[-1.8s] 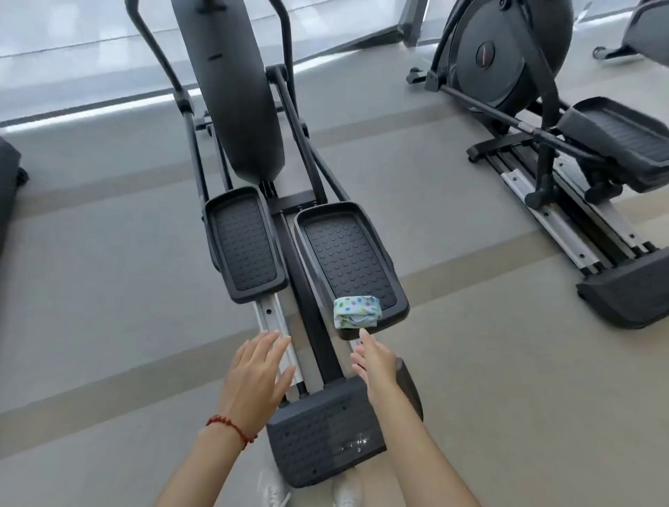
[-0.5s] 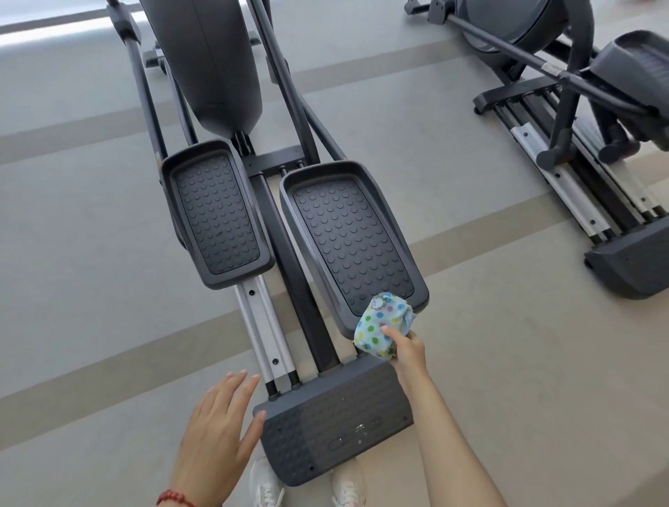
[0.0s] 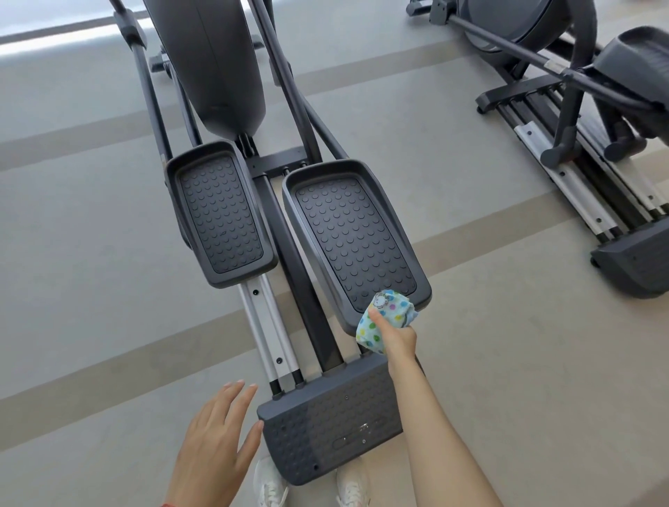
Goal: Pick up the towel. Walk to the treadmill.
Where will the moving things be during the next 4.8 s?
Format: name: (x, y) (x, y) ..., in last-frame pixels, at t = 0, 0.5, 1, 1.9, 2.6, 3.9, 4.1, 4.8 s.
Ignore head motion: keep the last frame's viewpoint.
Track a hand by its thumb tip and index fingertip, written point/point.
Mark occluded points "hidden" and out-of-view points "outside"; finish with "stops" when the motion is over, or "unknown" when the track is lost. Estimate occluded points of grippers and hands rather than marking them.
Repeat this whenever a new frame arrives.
light blue polka-dot towel: (385, 318) (381, 377) outside hidden hidden hidden hidden hidden
left hand: (260, 404)/(250, 393) (235, 477)/(225, 449) outside unknown
right hand: (369, 310)/(388, 320) (364, 371)/(377, 362) outside unknown

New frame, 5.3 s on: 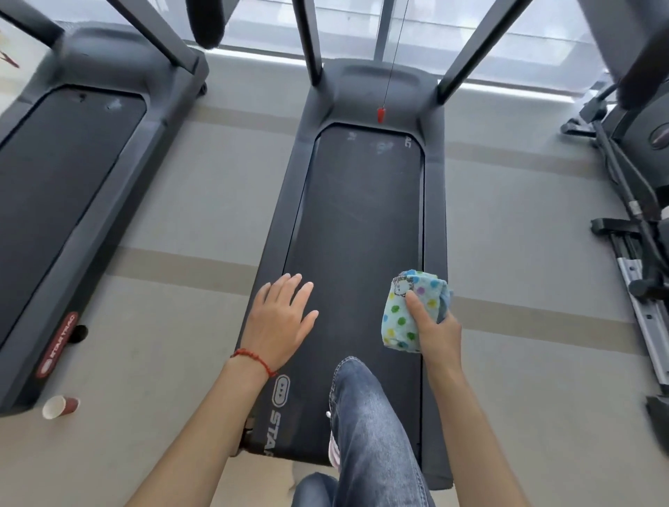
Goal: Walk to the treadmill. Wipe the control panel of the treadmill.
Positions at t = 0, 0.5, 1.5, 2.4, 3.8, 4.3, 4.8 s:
light blue polka-dot towel: (414, 308) (458, 141) outside outside outside outside outside
left hand: (311, 307)/(302, 289) (346, 129)/(334, 123) outside outside outside stops
right hand: (407, 294)/(411, 292) (450, 121)/(451, 132) outside outside outside outside outside

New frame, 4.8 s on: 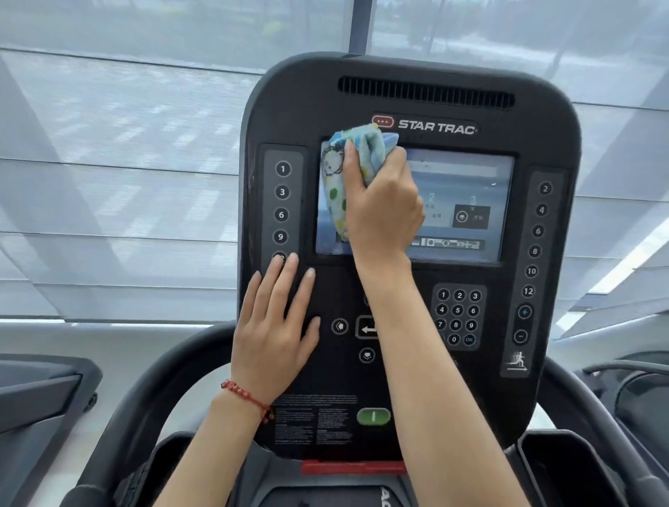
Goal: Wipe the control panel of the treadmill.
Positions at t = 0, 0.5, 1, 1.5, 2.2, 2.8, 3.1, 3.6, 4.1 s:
light blue polka-dot towel: (353, 165) (514, 175) (338, 192) (477, 208) (421, 159) (401, 163) (437, 187) (345, 236) (278, 160)
left hand: (312, 302)/(304, 265) (312, 303)/(305, 265) (312, 303)/(305, 265) (312, 304)/(306, 265) (311, 303)/(305, 265) (310, 303)/(303, 264) (307, 309)/(298, 268) (288, 352)/(282, 311) (273, 358)/(271, 316)
right hand: (349, 141)/(375, 169) (541, 152)/(548, 172) (334, 176)/(350, 199) (486, 185)/(489, 213) (432, 132)/(433, 163) (405, 140)/(420, 167) (449, 159)/(455, 183) (350, 205)/(355, 225) (267, 140)/(299, 166)

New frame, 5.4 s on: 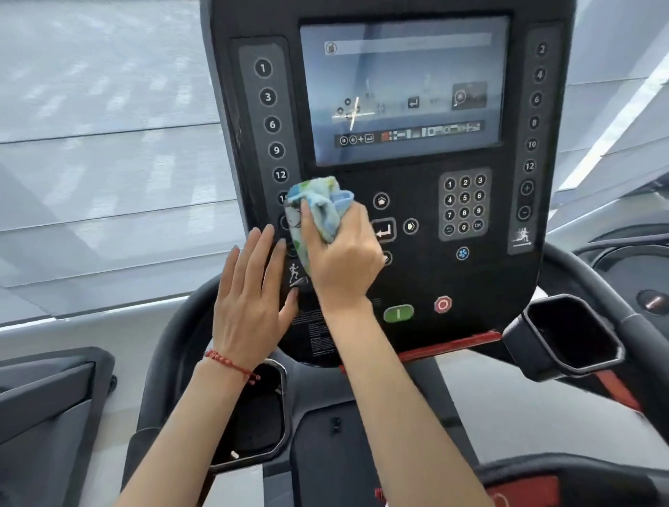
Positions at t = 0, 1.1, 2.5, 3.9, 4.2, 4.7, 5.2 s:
light blue polka-dot towel: (316, 212) (391, 257) (397, 227) (536, 156) (548, 71) (553, 26) (535, 175)
left hand: (289, 277)/(276, 236) (282, 301)/(274, 261) (324, 296)/(323, 261) (406, 246)/(404, 210) (408, 245)/(408, 208) (413, 236)/(412, 199) (412, 240)/(411, 204)
right hand: (313, 197)/(339, 216) (399, 239)/(408, 257) (402, 209)/(416, 231) (551, 133)/(547, 158) (568, 41)/(567, 64) outside/(572, 21) (544, 155)/(540, 177)

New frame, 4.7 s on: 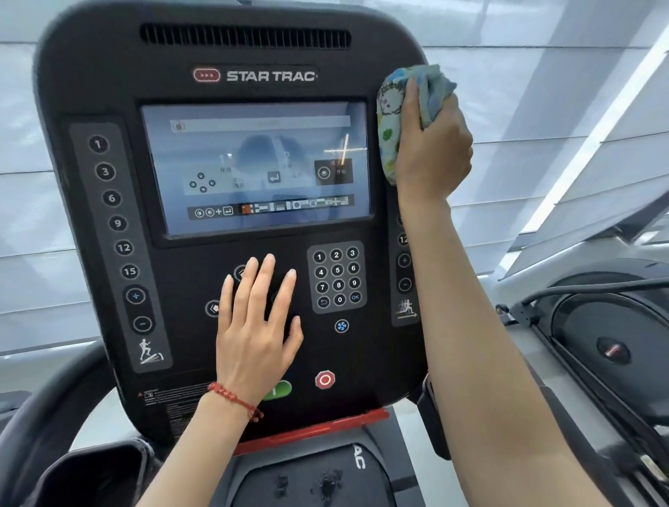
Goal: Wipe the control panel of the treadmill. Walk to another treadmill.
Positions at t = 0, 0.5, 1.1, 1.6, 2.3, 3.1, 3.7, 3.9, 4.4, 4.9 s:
light blue polka-dot towel: (408, 108) (406, 247) (433, 375) outside hidden hidden hidden hidden hidden hidden
left hand: (288, 304)/(285, 266) (289, 308)/(285, 270) (338, 382)/(341, 338) (439, 497)/(458, 445) unknown
right hand: (413, 82)/(429, 104) (407, 229)/(417, 247) (442, 343)/(442, 354) outside unknown

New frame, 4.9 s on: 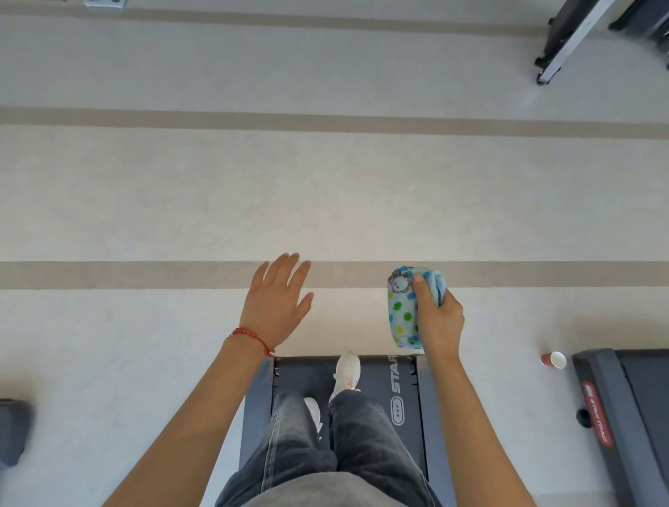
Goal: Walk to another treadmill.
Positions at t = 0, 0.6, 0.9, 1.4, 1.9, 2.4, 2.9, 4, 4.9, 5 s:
light blue polka-dot towel: (413, 302) (403, 208) (373, 180) (365, 158) (406, 126) (465, 115) (529, 123) outside outside outside
left hand: (308, 289)/(299, 268) (325, 185)/(318, 172) (308, 161)/(305, 151) (310, 131)/(310, 124) (364, 100)/(366, 91) (441, 80)/(447, 81) (513, 88)/(520, 90) outside outside outside
right hand: (419, 275)/(414, 289) (408, 186)/(404, 196) (379, 162)/(375, 170) (372, 142)/(368, 150) (416, 115)/(409, 120) (480, 108)/(470, 113) (545, 119)/(535, 121) outside outside outside

